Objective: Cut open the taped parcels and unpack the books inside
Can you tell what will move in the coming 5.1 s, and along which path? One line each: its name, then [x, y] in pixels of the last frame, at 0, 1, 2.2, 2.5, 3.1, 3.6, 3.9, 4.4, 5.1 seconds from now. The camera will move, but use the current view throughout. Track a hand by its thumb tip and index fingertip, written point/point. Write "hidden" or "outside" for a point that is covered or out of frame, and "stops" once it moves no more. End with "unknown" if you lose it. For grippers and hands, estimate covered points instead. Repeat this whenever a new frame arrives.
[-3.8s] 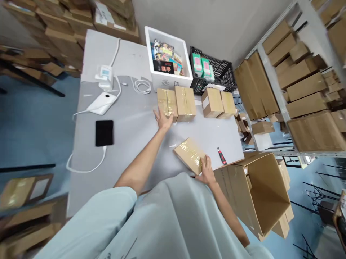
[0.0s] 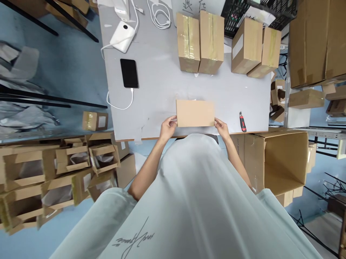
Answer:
taped cardboard parcel with white label: [196, 113] [196, 115] [196, 112] [195, 112] [199, 112] [208, 110] [206, 109] [198, 111] [210, 112]
left hand: [176, 122]/[177, 116] [175, 120]/[176, 116] [178, 128]/[178, 123] [177, 122]/[178, 117] [180, 124]/[182, 121] [197, 123]/[189, 113] [194, 121]/[193, 115] [187, 123]/[184, 117] [193, 120]/[191, 116]

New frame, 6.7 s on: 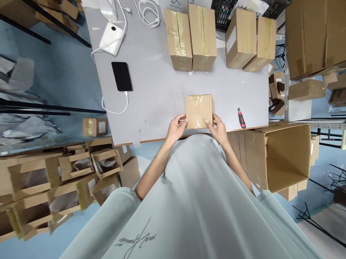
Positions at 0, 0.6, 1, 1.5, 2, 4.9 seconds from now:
taped cardboard parcel with white label: [200, 112] [196, 114] [207, 113] [209, 114] [203, 116] [201, 115]
right hand: [205, 120]/[209, 111] [195, 124]/[202, 111] [213, 118]/[215, 108] [225, 115]/[226, 109] [216, 117]/[217, 111] [218, 102]/[216, 110]

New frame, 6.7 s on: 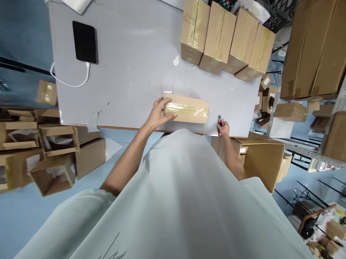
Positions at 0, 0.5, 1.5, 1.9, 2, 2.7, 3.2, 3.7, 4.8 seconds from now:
taped cardboard parcel with white label: [186, 109] [186, 109] [184, 109] [185, 109] [185, 109] [185, 108] [186, 108] [187, 109] [167, 109]
red and black utility knife: [220, 125] [225, 130] [184, 110] [183, 110] [183, 110] [186, 109] [223, 113] [217, 114] [207, 116]
left hand: [176, 116]/[171, 101] [175, 118]/[174, 101] [175, 119]/[177, 103] [177, 119]/[177, 103] [177, 119]/[177, 103] [176, 118]/[176, 102] [173, 117]/[174, 101] [173, 114]/[171, 101] [145, 109]/[142, 98]
right hand: [218, 124]/[221, 124] [221, 122]/[224, 125] [175, 112]/[183, 111] [174, 111]/[182, 109] [174, 111]/[182, 109] [175, 108]/[179, 108] [213, 113]/[216, 114] [213, 114]/[213, 116] [205, 113]/[200, 116]

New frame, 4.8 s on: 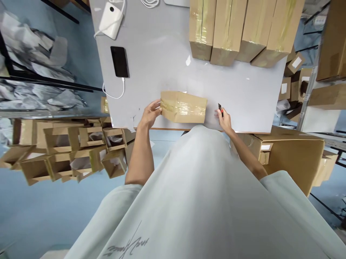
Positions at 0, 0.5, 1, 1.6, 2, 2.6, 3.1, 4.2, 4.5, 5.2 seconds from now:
taped cardboard parcel with white label: [183, 107] [197, 98] [199, 109] [199, 109] [197, 109] [197, 109] [197, 111] stops
red and black utility knife: [221, 111] [215, 109] [219, 121] [192, 123] [190, 120] [189, 120] [187, 119] [188, 136] [211, 123] [217, 112]
left hand: [165, 109]/[162, 100] [184, 110]/[181, 110] [178, 102]/[177, 101] [184, 107]/[182, 103] [181, 107]/[182, 104] [184, 108]/[183, 104] [183, 108]/[183, 105] [182, 109]/[183, 106] [184, 117]/[181, 103] [186, 121]/[184, 107]
right hand: [218, 108]/[214, 112] [201, 113]/[204, 103] [212, 121]/[213, 110] [190, 126]/[191, 122] [188, 123]/[190, 117] [187, 123]/[188, 120] [184, 122]/[187, 120] [187, 139]/[190, 134] [204, 124]/[209, 122] [210, 116]/[214, 109]

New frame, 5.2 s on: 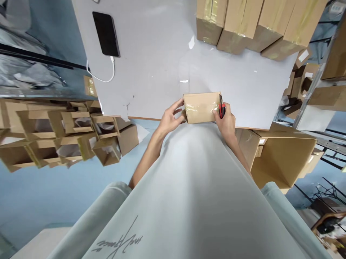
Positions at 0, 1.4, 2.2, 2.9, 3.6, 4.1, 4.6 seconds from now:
taped cardboard parcel with white label: [202, 107] [204, 110] [204, 112] [202, 113] [203, 114] [203, 114] [201, 107]
red and black utility knife: [222, 107] [199, 117] [193, 119] [191, 124] [213, 122] [225, 122] [224, 114]
left hand: [189, 115]/[187, 99] [187, 103]/[187, 99] [186, 103]/[190, 102] [187, 107]/[190, 106] [187, 103]/[191, 102] [188, 108]/[190, 102] [187, 97]/[187, 94]
right hand: [214, 111]/[219, 104] [199, 120]/[197, 116] [191, 122]/[191, 120] [189, 126]/[189, 128] [207, 123]/[212, 122] [218, 120]/[220, 122] [219, 114]/[219, 115]

